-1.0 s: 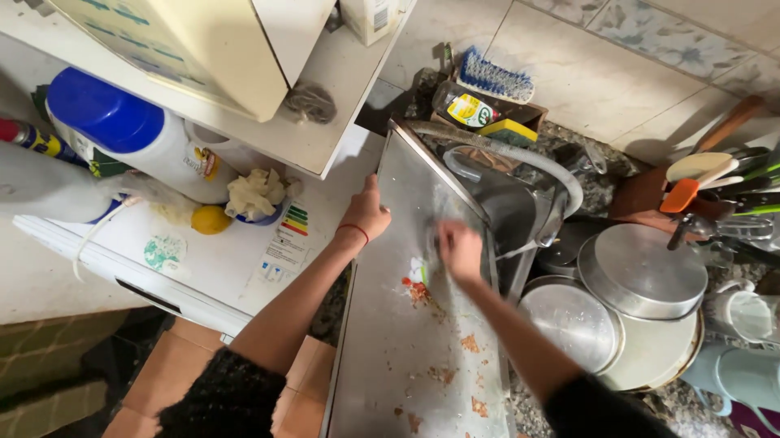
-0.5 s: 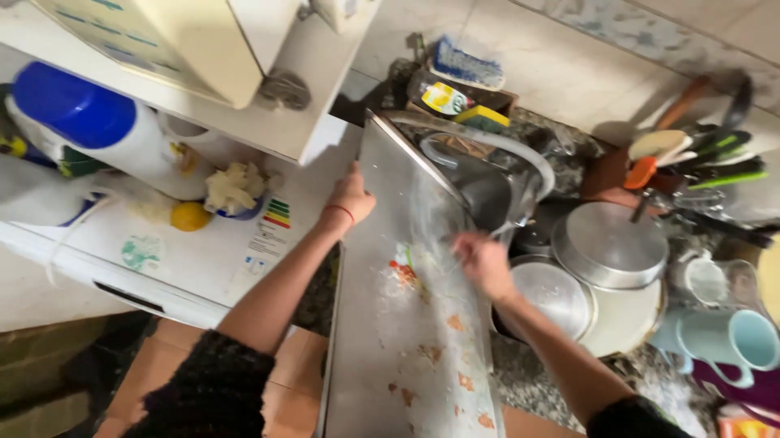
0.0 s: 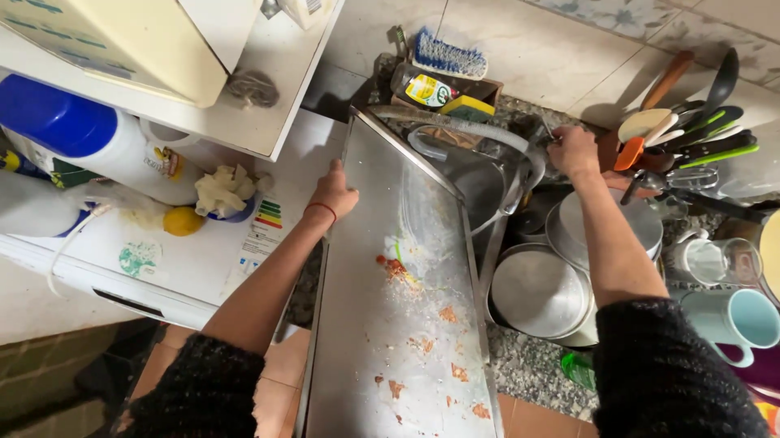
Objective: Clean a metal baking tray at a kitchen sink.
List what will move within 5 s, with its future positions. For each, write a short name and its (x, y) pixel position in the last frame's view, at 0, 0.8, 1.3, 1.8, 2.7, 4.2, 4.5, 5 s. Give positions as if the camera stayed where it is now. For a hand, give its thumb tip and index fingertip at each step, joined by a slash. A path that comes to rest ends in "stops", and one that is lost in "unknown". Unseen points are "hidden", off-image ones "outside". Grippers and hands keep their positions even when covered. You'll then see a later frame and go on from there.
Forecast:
large metal baking tray: (396, 298) (393, 292) (392, 274) (396, 271) (399, 275) (391, 284) (396, 280) (400, 284)
steel wool scourer: (557, 142) (537, 193) (457, 196) (445, 191) (413, 164) (371, 124) (389, 174) (363, 127)
right hand: (552, 146)/(554, 132) (541, 188)/(544, 178) (457, 194)/(454, 189) (446, 189)/(446, 182) (416, 159)/(416, 153) (374, 126)/(373, 116) (387, 163)/(384, 160) (368, 128)/(365, 122)

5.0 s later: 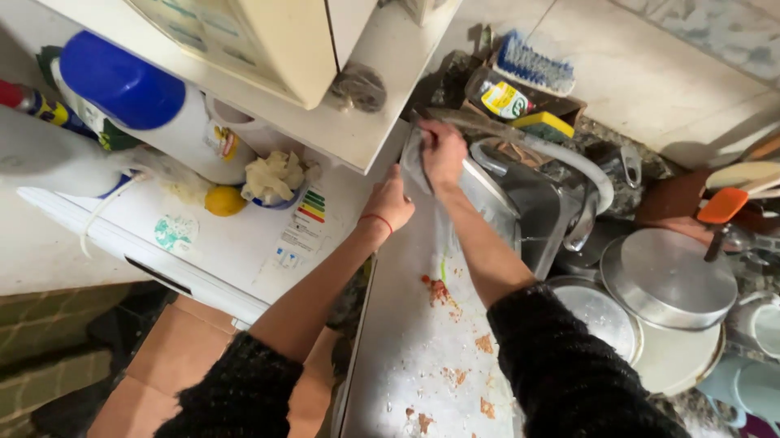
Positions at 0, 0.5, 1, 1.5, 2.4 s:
steel wool scourer: (425, 135) (407, 212) (438, 268) (441, 311) (479, 299)
left hand: (403, 196)/(390, 163) (370, 153)/(390, 150) (400, 192)/(397, 154) (408, 184)/(405, 150) (408, 182)/(408, 146)
right hand: (431, 137)/(428, 129) (401, 212)/(403, 199) (439, 268)/(438, 259) (439, 323)/(443, 312) (460, 301)/(478, 287)

